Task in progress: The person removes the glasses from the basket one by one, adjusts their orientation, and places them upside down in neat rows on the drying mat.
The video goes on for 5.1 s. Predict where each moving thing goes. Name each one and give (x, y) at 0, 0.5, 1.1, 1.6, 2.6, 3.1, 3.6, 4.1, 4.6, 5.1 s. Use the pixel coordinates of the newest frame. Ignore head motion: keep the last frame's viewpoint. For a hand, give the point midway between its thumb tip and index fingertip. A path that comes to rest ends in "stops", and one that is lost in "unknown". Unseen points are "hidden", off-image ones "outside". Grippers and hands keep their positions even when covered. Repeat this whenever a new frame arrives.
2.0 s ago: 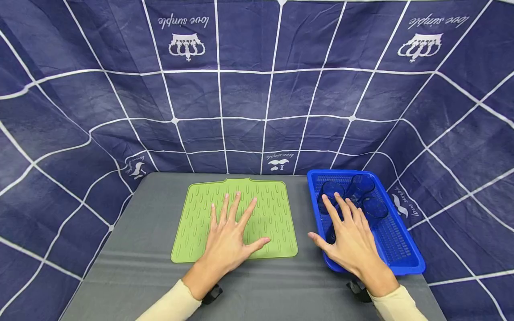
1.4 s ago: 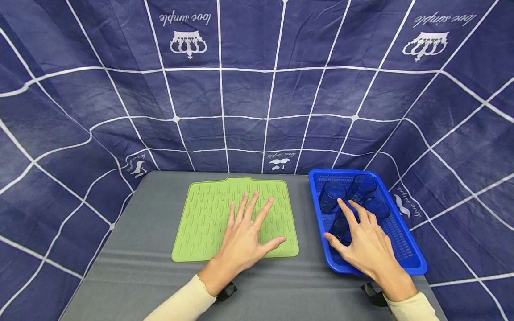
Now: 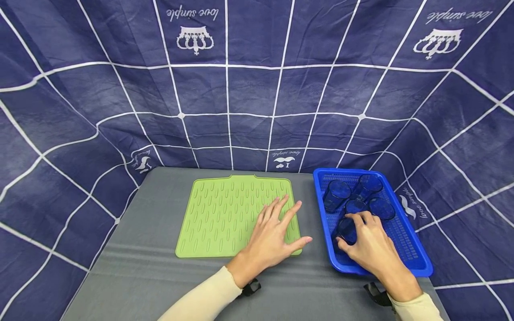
dark tinted drinking glass: (346, 231) (348, 230) (352, 221) (348, 214) (311, 204) (298, 202) (287, 199) (269, 192) (256, 191) (245, 188)
left hand: (304, 223) (309, 222) (310, 215) (313, 209) (291, 197) (279, 186) (271, 184) (258, 181) (246, 180) (233, 177)
right hand: (342, 230) (346, 232) (355, 218) (352, 211) (317, 205) (306, 206) (295, 204) (298, 198) (309, 187) (317, 181)

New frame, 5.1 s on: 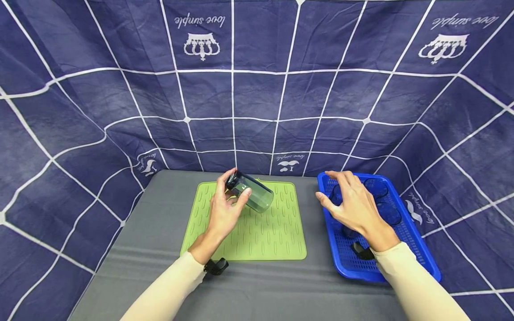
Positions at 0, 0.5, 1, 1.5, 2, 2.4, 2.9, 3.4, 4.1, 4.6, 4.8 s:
dark tinted drinking glass: (251, 192) (241, 191) (230, 190) (221, 187) (218, 187) stops
left hand: (239, 181) (229, 180) (217, 180) (209, 177) (207, 177) (206, 177) (206, 179) (207, 180) (209, 180) stops
right hand: (322, 185) (328, 179) (333, 179) (332, 179) (331, 181) (331, 183) (330, 188) (331, 190) (331, 192) stops

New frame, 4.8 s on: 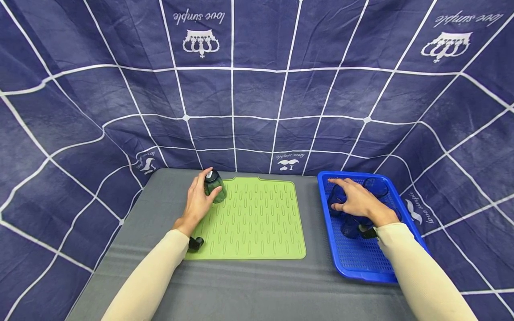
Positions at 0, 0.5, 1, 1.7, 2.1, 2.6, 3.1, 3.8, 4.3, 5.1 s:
dark tinted drinking glass: (338, 200) (338, 200) (338, 200) (338, 200) (338, 200) (339, 200) (339, 198) (340, 197) (342, 195) (345, 191)
right hand: (329, 194) (331, 195) (332, 195) (332, 196) (332, 196) (333, 196) (333, 195) (337, 192) (338, 189) (340, 185)

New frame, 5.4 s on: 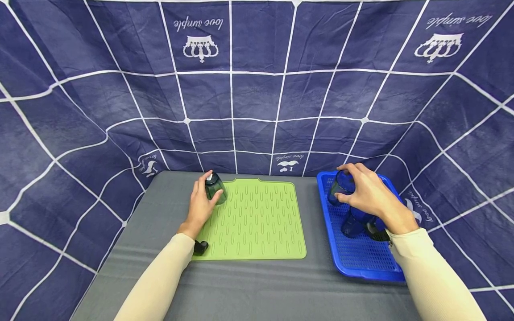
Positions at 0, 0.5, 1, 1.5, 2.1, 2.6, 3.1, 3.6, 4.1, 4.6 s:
dark tinted drinking glass: (341, 188) (336, 186) (332, 187) (327, 188) (321, 190) (316, 191) (309, 194) (305, 196) (301, 196) (296, 197)
left hand: (212, 182) (212, 182) (211, 181) (211, 181) (210, 182) (210, 184) (208, 185) (212, 186) (220, 187) (228, 189)
right hand: (337, 183) (332, 182) (327, 182) (322, 184) (316, 186) (312, 188) (305, 190) (301, 191) (298, 193) (294, 194)

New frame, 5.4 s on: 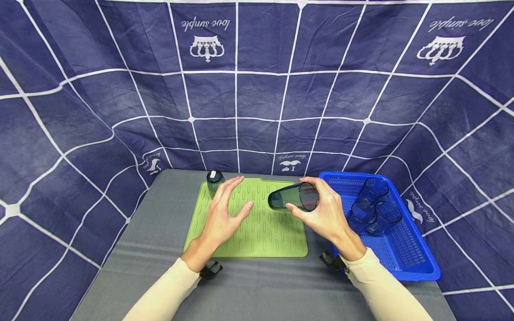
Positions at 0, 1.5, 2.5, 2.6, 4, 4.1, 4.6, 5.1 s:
dark tinted drinking glass: (293, 197) (283, 199) (279, 201) (279, 201) (274, 203) (272, 204) (266, 203) (261, 201)
left hand: (244, 191) (267, 201) (269, 204) (269, 204) (264, 206) (263, 206) (257, 204) (251, 204)

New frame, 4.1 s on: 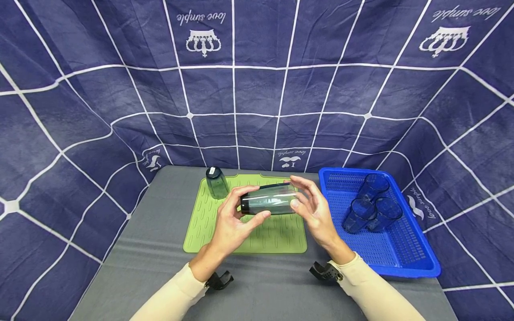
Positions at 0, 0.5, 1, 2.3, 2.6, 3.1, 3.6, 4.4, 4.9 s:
dark tinted drinking glass: (270, 201) (263, 200) (258, 198) (249, 195) (247, 195) (246, 191) (243, 190) (241, 184) (239, 181)
left hand: (260, 203) (254, 201) (248, 201) (240, 198) (239, 197) (238, 193) (236, 190) (233, 182) (230, 177)
right hand: (290, 192) (292, 192) (297, 192) (321, 195) (325, 195) (334, 194) (340, 195) (349, 198) (355, 199)

